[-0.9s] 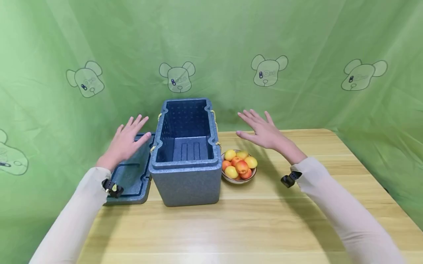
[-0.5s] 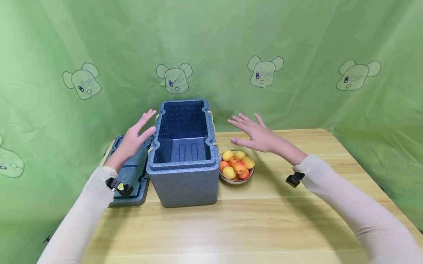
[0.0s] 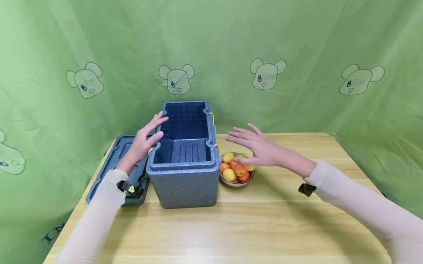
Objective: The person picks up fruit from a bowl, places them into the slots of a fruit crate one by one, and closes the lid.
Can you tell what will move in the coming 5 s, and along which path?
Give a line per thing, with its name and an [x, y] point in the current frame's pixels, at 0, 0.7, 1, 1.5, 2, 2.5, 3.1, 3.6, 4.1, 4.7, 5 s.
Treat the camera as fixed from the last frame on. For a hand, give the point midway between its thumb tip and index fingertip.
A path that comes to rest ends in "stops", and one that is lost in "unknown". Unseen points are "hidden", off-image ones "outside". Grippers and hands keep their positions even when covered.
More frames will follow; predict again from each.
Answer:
red-orange nectarine: [239, 170] [239, 170] [239, 170] [239, 170] [237, 166] [236, 148] [223, 123] [203, 119] [194, 120] stops
right hand: [240, 149] [246, 169] [245, 170] [246, 171] [245, 166] [243, 149] [232, 124] [213, 121] [203, 122] [204, 124] [201, 125]

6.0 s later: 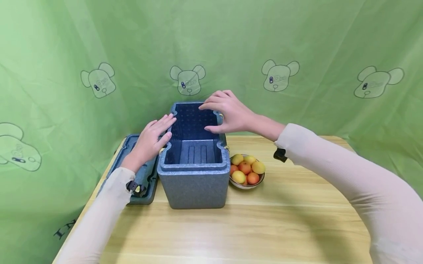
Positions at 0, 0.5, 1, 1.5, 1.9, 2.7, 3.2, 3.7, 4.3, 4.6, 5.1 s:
yellow lemon: [258, 168] [258, 168] [258, 168] [258, 168] [258, 168] [259, 168] [256, 157] [248, 135] [229, 119] [219, 123] [203, 123]
right hand: [213, 119] [240, 117] [260, 139] [269, 160] [268, 167] [268, 168] [265, 159] [257, 137] [239, 122] [230, 124] [214, 125]

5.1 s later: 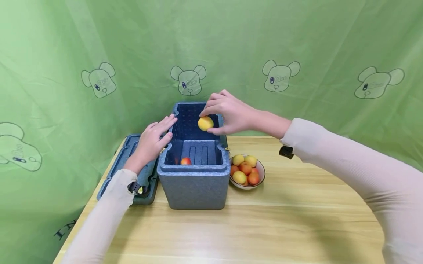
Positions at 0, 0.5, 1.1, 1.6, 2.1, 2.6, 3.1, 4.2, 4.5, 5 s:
yellow lemon: [206, 123] [199, 131] [214, 156] stops
right hand: [215, 125] [209, 132] [206, 133] [207, 133] [214, 128] [245, 129] [257, 147] [260, 161] stops

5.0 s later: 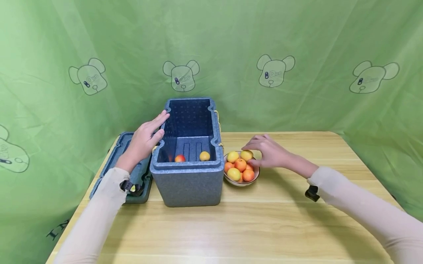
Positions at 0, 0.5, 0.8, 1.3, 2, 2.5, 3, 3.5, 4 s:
yellow lemon: [247, 155] [251, 146] [252, 139] [251, 125] [227, 114] [206, 122] [193, 134] [190, 141] [188, 142]
right hand: [255, 155] [260, 147] [261, 140] [260, 128] [236, 117] [215, 124] [203, 136] [199, 142] [197, 144]

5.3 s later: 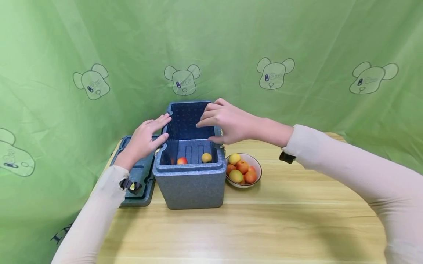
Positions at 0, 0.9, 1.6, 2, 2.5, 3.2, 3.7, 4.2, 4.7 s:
red-orange nectarine: [242, 166] [242, 166] [242, 166] [242, 166] [242, 167] [242, 166] [244, 159] [245, 139] [241, 118]
right hand: [214, 134] [250, 143] [249, 154] [249, 160] [251, 165] [250, 165] [253, 159] [254, 139] [251, 118]

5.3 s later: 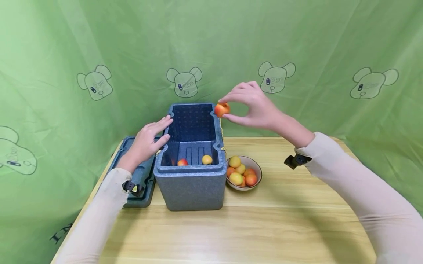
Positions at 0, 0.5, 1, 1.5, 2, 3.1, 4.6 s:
red-orange nectarine: [222, 110] [206, 117] [196, 126] [194, 131] [193, 162] hidden hidden
right hand: [232, 111] [215, 119] [205, 128] [202, 133] [204, 130] [244, 129] [246, 159]

